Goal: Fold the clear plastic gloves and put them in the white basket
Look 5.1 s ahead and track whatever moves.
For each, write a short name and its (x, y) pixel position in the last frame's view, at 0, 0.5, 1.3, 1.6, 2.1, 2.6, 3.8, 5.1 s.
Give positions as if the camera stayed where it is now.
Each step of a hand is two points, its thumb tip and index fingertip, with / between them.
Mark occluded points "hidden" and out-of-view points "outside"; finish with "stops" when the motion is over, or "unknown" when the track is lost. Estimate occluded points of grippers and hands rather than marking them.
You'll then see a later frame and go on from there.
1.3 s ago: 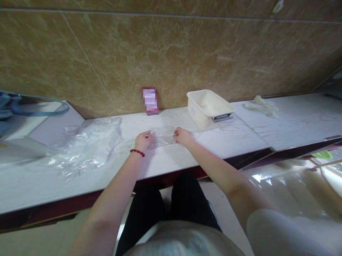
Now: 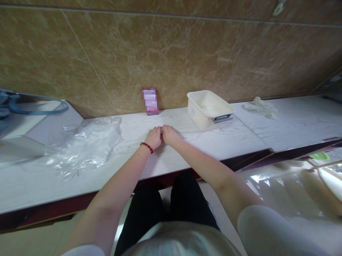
left hand: (161, 135)/(162, 128) (162, 138)/(160, 131) (138, 134)/(139, 131) (151, 152)/(154, 147) (153, 145)/(156, 145) (148, 127)/(146, 128) (153, 138)/(150, 135) (151, 135)/(148, 135)
right hand: (165, 132)/(163, 128) (165, 135)/(168, 128) (177, 129)/(177, 126) (179, 143)/(177, 140) (170, 147)/(169, 139) (167, 130)/(168, 131) (168, 133)/(169, 132) (167, 137)/(168, 138)

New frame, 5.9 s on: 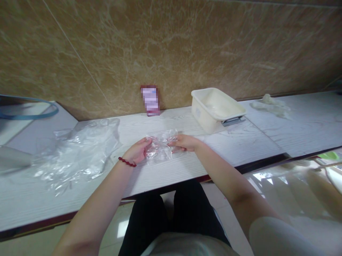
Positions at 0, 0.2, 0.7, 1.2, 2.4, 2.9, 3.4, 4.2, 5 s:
clear plastic glove: (161, 145) (161, 144) (162, 145) (160, 145) (163, 141) (155, 146) (155, 151) (157, 157) (155, 154)
left hand: (153, 142)/(155, 140) (151, 145)/(155, 141) (153, 145)/(156, 143) (148, 145)/(147, 144) (162, 135)/(161, 135) (150, 142)/(148, 142) (150, 148)/(150, 149) (157, 148)/(162, 143) (155, 147)/(161, 141)
right hand: (169, 144)/(168, 144) (169, 143)/(166, 141) (170, 139)/(168, 140) (172, 143)/(171, 139) (165, 148)/(163, 137) (167, 155)/(161, 148) (163, 155)/(157, 148) (163, 162)/(156, 156) (149, 182)/(151, 162)

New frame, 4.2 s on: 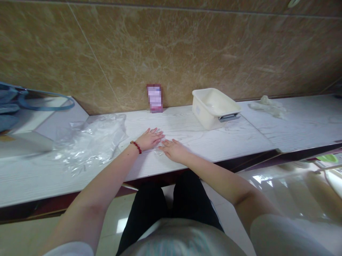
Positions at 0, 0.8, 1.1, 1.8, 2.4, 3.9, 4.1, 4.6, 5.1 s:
clear plastic glove: (159, 148) (158, 145) (159, 142) (161, 143) (166, 142) (186, 158) (193, 152) (227, 94) (220, 102)
left hand: (160, 140)/(165, 136) (158, 139)/(164, 134) (157, 131)/(157, 128) (162, 137)/(165, 130) (159, 128)/(166, 134) (186, 144)/(184, 151) (191, 143)/(190, 148) (171, 126)/(172, 128) (174, 133)/(174, 134)
right hand: (164, 152)/(158, 147) (153, 168)/(154, 151) (154, 169)/(155, 152) (174, 140)/(173, 134) (169, 143)/(167, 147) (188, 147)/(187, 142) (191, 145)/(190, 141) (236, 84)/(236, 85) (226, 94)/(226, 95)

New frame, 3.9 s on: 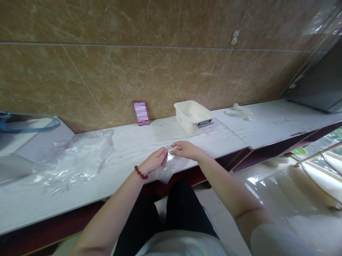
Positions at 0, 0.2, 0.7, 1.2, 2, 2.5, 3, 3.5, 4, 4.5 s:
clear plastic glove: (169, 163) (175, 157) (197, 105) (195, 112) (196, 117) (193, 117) (192, 117) (191, 117) (192, 117) hidden
left hand: (168, 150)/(168, 156) (172, 149)/(173, 153) (156, 136)/(157, 138) (159, 142)/(160, 143) (160, 144)/(161, 144) (161, 144)/(162, 145) (161, 144)/(163, 145) (161, 144)/(163, 146) (161, 145)/(163, 146) (149, 146)/(151, 146)
right hand: (170, 152)/(170, 149) (173, 151)/(173, 148) (202, 98)/(203, 98) (198, 105)/(199, 106) (199, 120)/(200, 117) (193, 122)/(198, 117) (192, 123)/(195, 121) (192, 123)/(193, 122) (195, 122)/(197, 120) (177, 115)/(175, 114)

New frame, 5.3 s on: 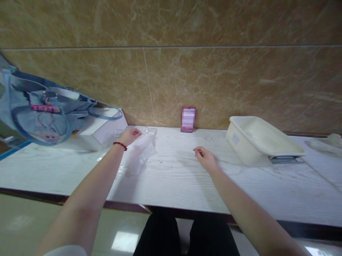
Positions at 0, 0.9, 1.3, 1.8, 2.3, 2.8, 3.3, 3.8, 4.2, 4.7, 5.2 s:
clear plastic glove: (137, 146) (175, 145) (180, 148) (179, 141) (183, 153) (185, 148) (186, 147) (185, 160) (186, 158) (189, 152) (191, 155)
left hand: (142, 134)/(140, 136) (175, 134)/(178, 139) (178, 146)/(178, 150) unknown
right hand: (196, 151)/(194, 152) (181, 144)/(182, 142) (197, 135)/(195, 140) (199, 137)/(199, 138) (192, 144)/(192, 143) (194, 143)/(194, 143) (199, 149)/(200, 151) (200, 159)/(204, 163) (195, 152)/(198, 145) (200, 141)/(199, 141) (203, 141)/(203, 135)

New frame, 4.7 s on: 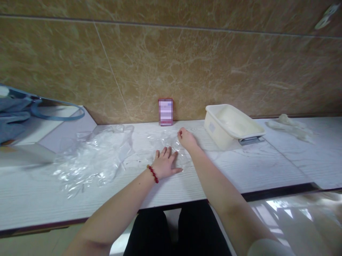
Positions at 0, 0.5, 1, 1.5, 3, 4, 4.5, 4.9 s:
clear plastic glove: (169, 146) (171, 149) (170, 157) (168, 157) (167, 158) (167, 163) (169, 161) (170, 157)
left hand: (183, 171)/(177, 153) (180, 177)/(181, 161) (163, 156)/(163, 150) (148, 148)/(143, 146) (151, 135)/(156, 139) (156, 160)/(159, 151) (157, 159)/(158, 149) (160, 142)/(161, 138)
right hand: (179, 133)/(179, 133) (182, 133)/(181, 127) (176, 154)/(178, 149) (184, 151)/(183, 150) (166, 143)/(166, 142) (168, 149)/(168, 144) (176, 139)/(176, 138) (184, 137)/(182, 137)

